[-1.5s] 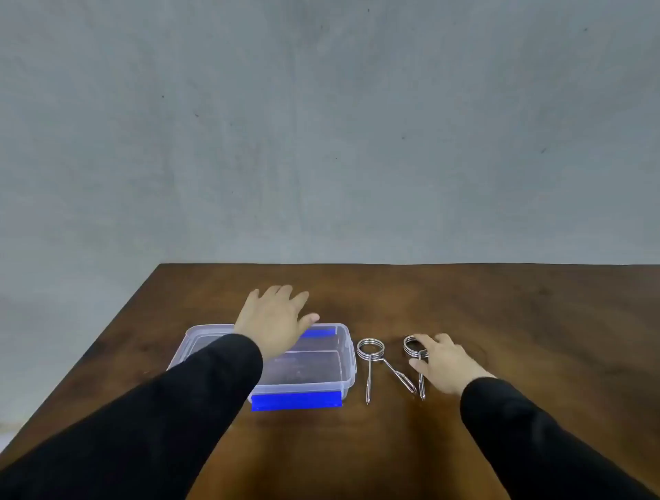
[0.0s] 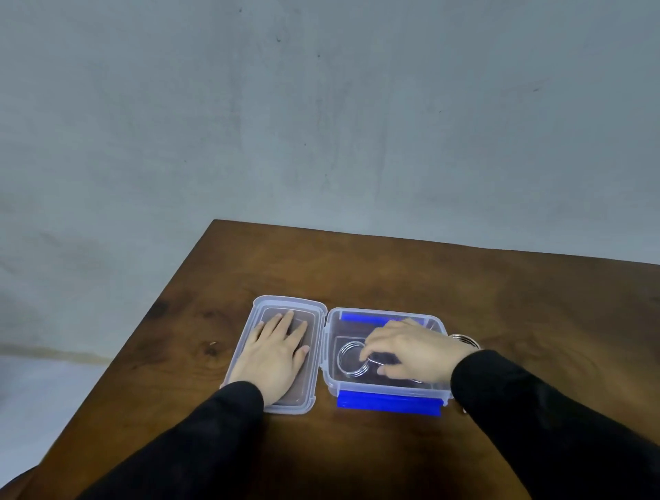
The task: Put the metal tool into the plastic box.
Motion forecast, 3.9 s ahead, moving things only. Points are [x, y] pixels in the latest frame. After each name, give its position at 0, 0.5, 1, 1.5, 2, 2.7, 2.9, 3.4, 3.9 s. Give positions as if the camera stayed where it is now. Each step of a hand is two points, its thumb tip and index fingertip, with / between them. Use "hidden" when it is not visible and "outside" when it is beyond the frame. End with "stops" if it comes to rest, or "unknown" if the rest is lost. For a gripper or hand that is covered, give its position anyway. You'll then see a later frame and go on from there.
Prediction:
metal spring clamp: [466, 345] [466, 345] [466, 345] [458, 354] [390, 319] [361, 357] stops
left hand: [305, 342]/[304, 318] [306, 342]/[304, 318] [304, 342]/[303, 317] [297, 345]/[294, 319] [307, 342]/[305, 319] [306, 342]/[303, 318] [306, 342]/[304, 318] [305, 346]/[305, 339] [287, 402]/[278, 407]
right hand: [375, 368]/[360, 358] [372, 375]/[348, 352] [472, 349]/[478, 328] [457, 365]/[459, 341] [396, 330]/[383, 317] [363, 366]/[344, 333] [363, 369]/[346, 331] [419, 323]/[414, 301] [435, 344]/[433, 314]

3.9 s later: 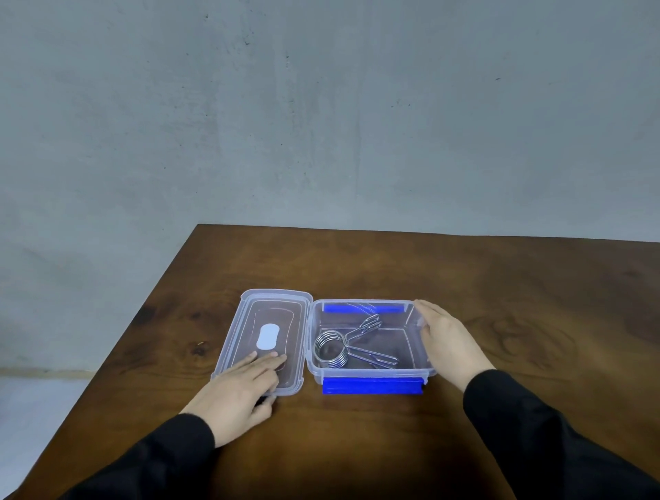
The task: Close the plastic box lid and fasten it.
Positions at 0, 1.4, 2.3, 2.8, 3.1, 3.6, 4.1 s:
clear plastic lid: [266, 339] [372, 334] stops
left hand: [275, 394]/[266, 400] [315, 313]/[303, 309] [336, 293]/[334, 282] [336, 294]/[335, 288] [339, 396]/[339, 350] [334, 375]/[332, 352] [334, 364]/[335, 350]
right hand: [416, 327]/[413, 299] [418, 318]/[423, 341] [396, 296]/[397, 296] [396, 299]/[398, 293] [398, 399]/[397, 354] [413, 377]/[403, 357] [417, 369]/[404, 356]

